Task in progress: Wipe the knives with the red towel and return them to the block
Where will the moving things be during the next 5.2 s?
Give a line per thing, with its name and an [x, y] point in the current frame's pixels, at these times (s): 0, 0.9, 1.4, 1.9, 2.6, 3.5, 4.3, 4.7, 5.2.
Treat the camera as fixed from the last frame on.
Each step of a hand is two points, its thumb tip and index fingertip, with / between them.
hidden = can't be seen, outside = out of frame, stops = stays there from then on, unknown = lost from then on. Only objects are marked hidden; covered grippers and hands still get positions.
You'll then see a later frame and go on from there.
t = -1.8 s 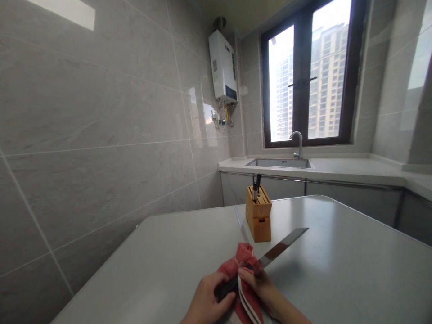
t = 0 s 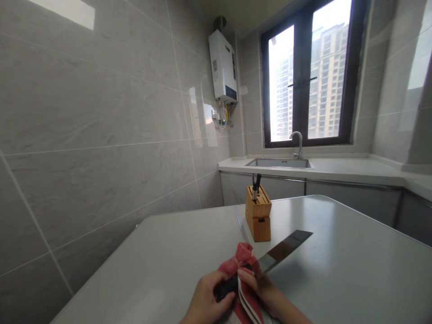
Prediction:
steel cleaver with black handle: [271, 257] [271, 257] [271, 257] [271, 257] [271, 257] [272, 258] [258, 241] stops
red towel with white trim: [243, 282] [243, 282] [243, 282] [243, 282] [243, 282] [243, 282] [241, 283] [234, 281] [235, 281]
left hand: [233, 294]/[229, 290] [234, 293]/[230, 290] [233, 293]/[230, 290] [232, 294]/[229, 290] [232, 295]/[230, 292] [232, 289]/[226, 291] [231, 283]/[232, 305] [233, 281]/[240, 280] [229, 280]/[242, 290]
right hand: [240, 271]/[238, 272] [240, 271]/[238, 272] [240, 271]/[238, 272] [240, 271]/[238, 272] [240, 272]/[238, 273] [240, 268]/[238, 269] [241, 268]/[237, 262] [235, 292]/[226, 275] [233, 303]/[225, 284]

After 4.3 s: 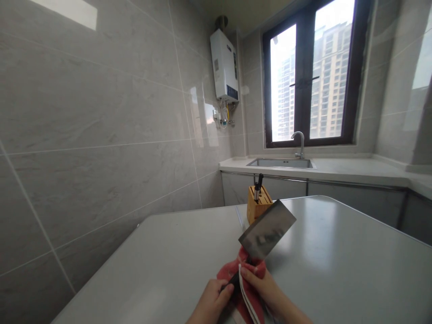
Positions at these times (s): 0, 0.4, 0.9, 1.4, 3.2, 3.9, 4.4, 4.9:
steel cleaver with black handle: [260, 241] [257, 236] [258, 238] [258, 239] [263, 242] [234, 251] [236, 253] [252, 243]
red towel with white trim: [243, 283] [237, 281] [237, 281] [238, 282] [259, 277] [260, 278] [263, 273] [253, 278]
left hand: [234, 284]/[234, 306] [235, 281]/[242, 281] [231, 281]/[244, 290] [234, 284]/[239, 314] [233, 275]/[233, 286] [188, 253]/[188, 258] [204, 285]/[197, 284] [232, 293]/[226, 299]
right hand: [243, 268]/[239, 262] [238, 292]/[228, 275] [236, 303]/[228, 284] [238, 276]/[235, 269] [259, 249]/[258, 257] [271, 242]/[262, 241] [276, 239]/[264, 240] [258, 259]/[251, 256]

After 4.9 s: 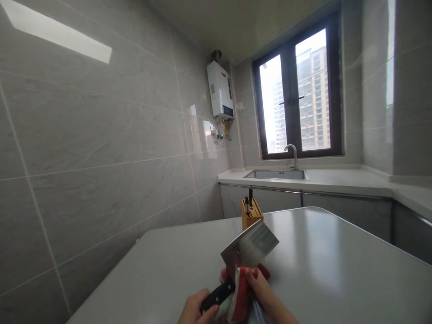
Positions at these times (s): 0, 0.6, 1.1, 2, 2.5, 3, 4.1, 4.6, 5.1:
steel cleaver with black handle: [242, 256] [259, 256] [257, 255] [248, 247] [247, 245] [248, 250] [247, 247] [253, 254] [252, 253]
left hand: [223, 305]/[218, 313] [236, 299]/[236, 295] [234, 294]/[232, 297] [230, 289]/[228, 293] [230, 289]/[229, 291] [231, 289]/[232, 287] [229, 289]/[229, 289] [233, 297]/[234, 289] [234, 296]/[234, 285]
right hand: [247, 270]/[242, 269] [245, 266]/[241, 264] [244, 265]/[243, 266] [250, 261]/[247, 259] [246, 270]/[239, 261] [250, 259]/[232, 263] [240, 270]/[236, 268] [240, 270]/[237, 267] [242, 268]/[241, 271]

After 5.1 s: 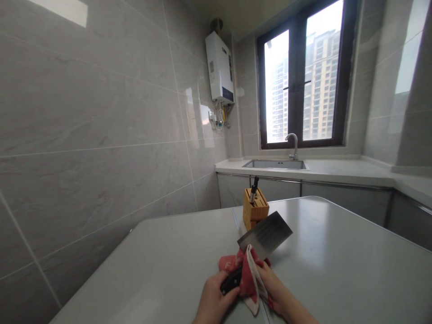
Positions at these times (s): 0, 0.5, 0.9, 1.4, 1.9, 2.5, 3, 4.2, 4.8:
left hand: [240, 289]/[239, 276] [238, 287]/[235, 278] [239, 286]/[237, 277] [238, 286]/[240, 275] [235, 288]/[238, 278] [234, 278]/[237, 272] [234, 279]/[237, 273] [230, 270]/[235, 285] [239, 288]/[239, 280]
right hand: [247, 259]/[246, 262] [245, 265]/[242, 260] [241, 273]/[242, 265] [241, 274]/[243, 267] [241, 272]/[239, 264] [241, 270]/[238, 264] [241, 269]/[237, 263] [242, 274]/[239, 268] [243, 267]/[239, 266]

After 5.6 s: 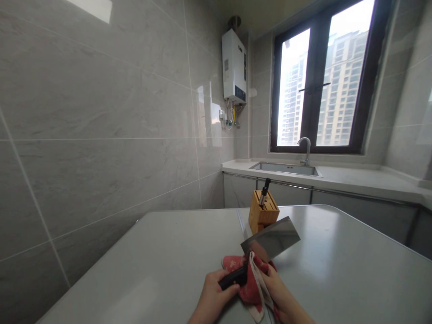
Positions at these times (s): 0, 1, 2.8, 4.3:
steel cleaver with black handle: [262, 248] [268, 258] [260, 251] [261, 252]

